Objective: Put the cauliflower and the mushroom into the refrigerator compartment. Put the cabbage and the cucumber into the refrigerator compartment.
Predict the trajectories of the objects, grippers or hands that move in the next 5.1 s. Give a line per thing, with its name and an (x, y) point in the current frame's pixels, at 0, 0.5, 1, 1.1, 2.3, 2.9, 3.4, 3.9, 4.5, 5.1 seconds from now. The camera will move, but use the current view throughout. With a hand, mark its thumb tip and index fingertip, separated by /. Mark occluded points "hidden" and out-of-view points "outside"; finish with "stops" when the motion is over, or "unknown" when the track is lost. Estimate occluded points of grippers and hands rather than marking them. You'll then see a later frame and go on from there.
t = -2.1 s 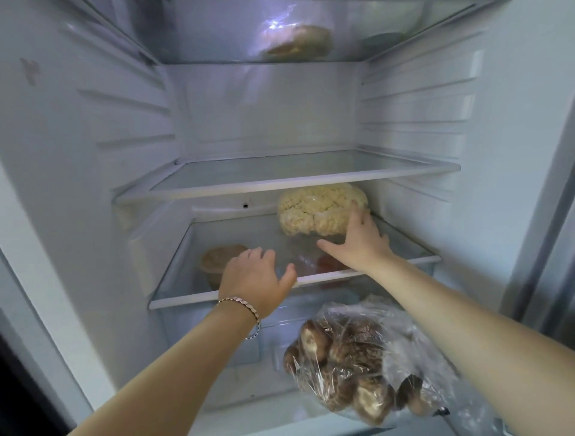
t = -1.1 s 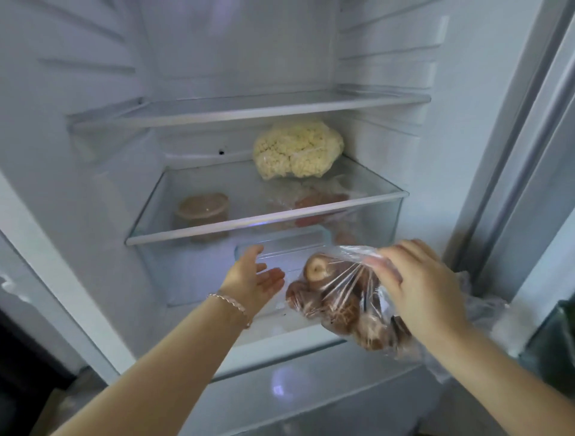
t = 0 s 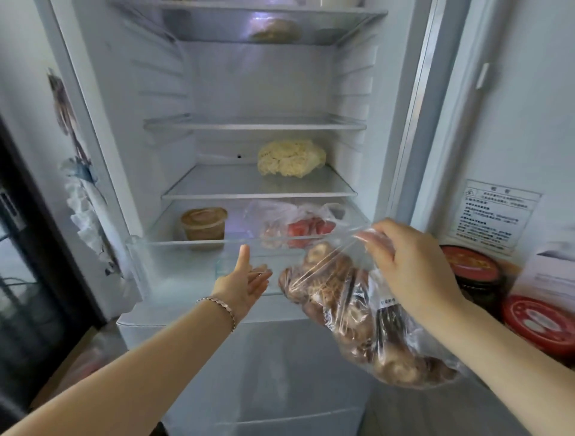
clear bag of brown mushrooms: (359, 315) (350, 252) (239, 229) (245, 245) (257, 206) (257, 206) (257, 206) hidden hidden hidden
clear plastic crisper drawer: (256, 265) (263, 279) (255, 274) (253, 270) (251, 260) (251, 214) (249, 222) (249, 222) hidden hidden
left hand: (247, 248)/(265, 261) (224, 264)/(213, 254) (227, 263)/(211, 253) (226, 262)/(211, 252) (225, 253)/(219, 231) (240, 208)/(234, 183) (227, 236)/(230, 203) outside unknown
right hand: (357, 234)/(358, 238) (335, 166)/(341, 178) (227, 191)/(234, 196) (235, 226)/(245, 229) (274, 262)/(349, 248) (280, 230)/(332, 207) (281, 253)/(287, 254) outside unknown

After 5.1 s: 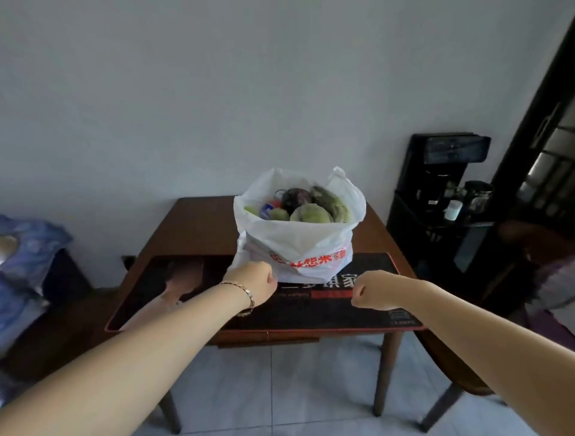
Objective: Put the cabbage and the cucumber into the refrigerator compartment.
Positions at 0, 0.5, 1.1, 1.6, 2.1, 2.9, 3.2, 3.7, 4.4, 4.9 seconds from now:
plastic-wrapped green cabbage: (311, 216) (311, 216) (298, 212) (299, 211) (301, 210) (292, 166) (335, 169) outside hidden hidden
small wrapped pale green cucumber: (279, 215) (279, 215) (279, 215) (282, 217) (278, 202) (269, 155) (313, 152) outside hidden hidden
white plastic shopping bag: (298, 234) (298, 234) (293, 206) (286, 184) (286, 184) (286, 184) (286, 184) hidden hidden hidden
left hand: (273, 273)/(265, 289) (287, 216)/(282, 209) (288, 210)/(286, 219) (278, 219)/(283, 206) (282, 207)/(275, 203) (272, 157)/(283, 161) (317, 153)/(329, 163) outside unknown
right hand: (351, 298)/(357, 302) (301, 205)/(314, 190) (290, 226)/(310, 199) (296, 230)/(308, 196) (299, 227)/(308, 197) (282, 189)/(304, 151) (318, 194)/(346, 151) outside unknown

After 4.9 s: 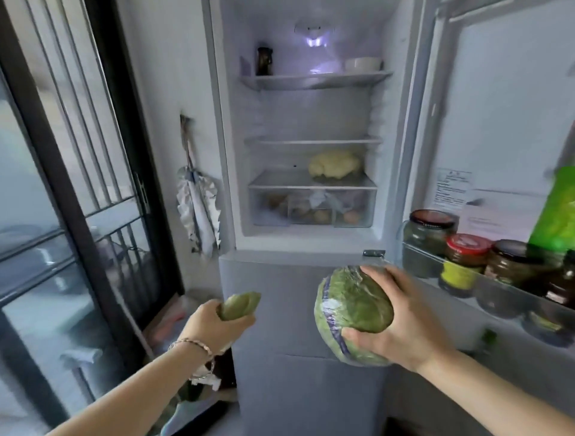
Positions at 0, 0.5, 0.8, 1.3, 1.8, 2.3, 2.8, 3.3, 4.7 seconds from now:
plastic-wrapped green cabbage: (356, 315) (322, 189) (305, 164) (295, 164) (294, 163) (291, 155) (291, 159) (288, 160) (281, 159)
small wrapped pale green cucumber: (239, 306) (269, 199) (267, 176) (265, 168) (266, 173) (280, 174) (323, 175) (316, 175) (303, 174)
left hand: (254, 317)/(236, 318) (279, 206)/(265, 205) (276, 181)/(263, 178) (274, 171)/(262, 168) (276, 180)/(265, 177) (290, 179)/(280, 177) (302, 174)/(275, 152) (297, 171)/(274, 149) (281, 177)/(287, 159)
right hand: (344, 338)/(355, 266) (315, 195)/(330, 168) (300, 165)/(316, 145) (291, 145)/(304, 148) (285, 164)/(313, 149) (293, 158)/(294, 164) (318, 167)/(317, 169) (307, 168)/(307, 175) (295, 169)/(303, 166)

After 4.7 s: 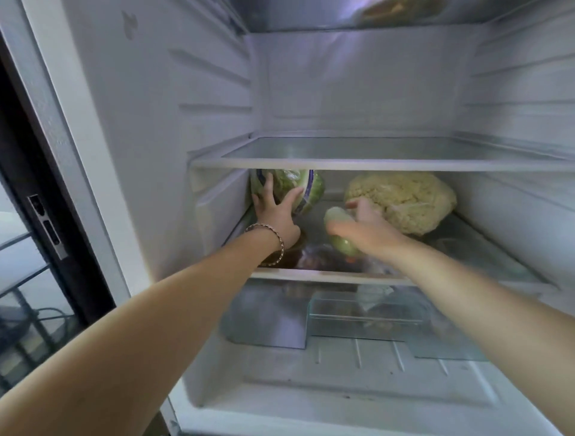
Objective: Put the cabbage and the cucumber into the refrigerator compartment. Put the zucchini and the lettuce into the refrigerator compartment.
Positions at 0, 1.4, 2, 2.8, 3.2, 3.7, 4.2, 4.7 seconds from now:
small wrapped pale green cucumber: (341, 230) (334, 209) stops
left hand: (288, 226)/(301, 187) (285, 237)/(283, 231) unknown
right hand: (325, 223)/(339, 208) (325, 260)/(339, 264) unknown

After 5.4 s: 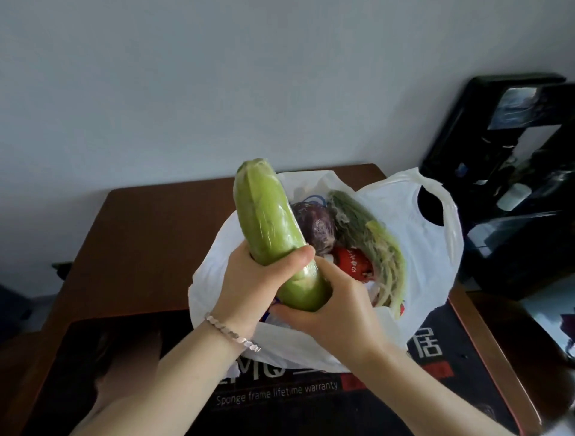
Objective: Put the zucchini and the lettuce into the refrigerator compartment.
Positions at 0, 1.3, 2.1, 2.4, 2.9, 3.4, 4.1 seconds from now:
long green zucchini: (279, 236) (300, 240) hidden hidden hidden hidden hidden
wrapped bunch of leafy green stalks: (373, 243) (483, 201) hidden hidden hidden hidden hidden
left hand: (315, 256)/(301, 239) (363, 232)/(338, 204) unknown
right hand: (265, 314)/(283, 262) (469, 232)/(489, 166) unknown

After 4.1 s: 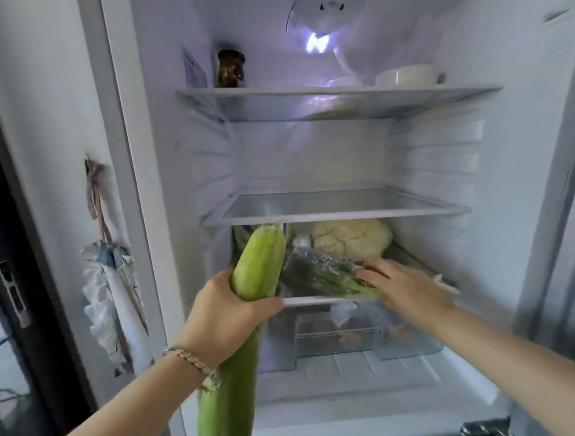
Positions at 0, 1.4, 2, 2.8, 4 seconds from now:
long green zucchini: (243, 333) (330, 274) (349, 268) (326, 264) (326, 264)
wrapped bunch of leafy green stalks: (355, 279) (542, 240) (531, 240) (513, 93) (345, 71)
left hand: (283, 299)/(262, 283) (385, 290)/(368, 251) (376, 273)/(362, 241) (309, 147)/(310, 128) (276, 88)/(268, 111)
right hand: (377, 300)/(356, 276) (519, 255)/(511, 224) (511, 258)/(495, 220) (499, 135)/(517, 81) (338, 72)/(319, 63)

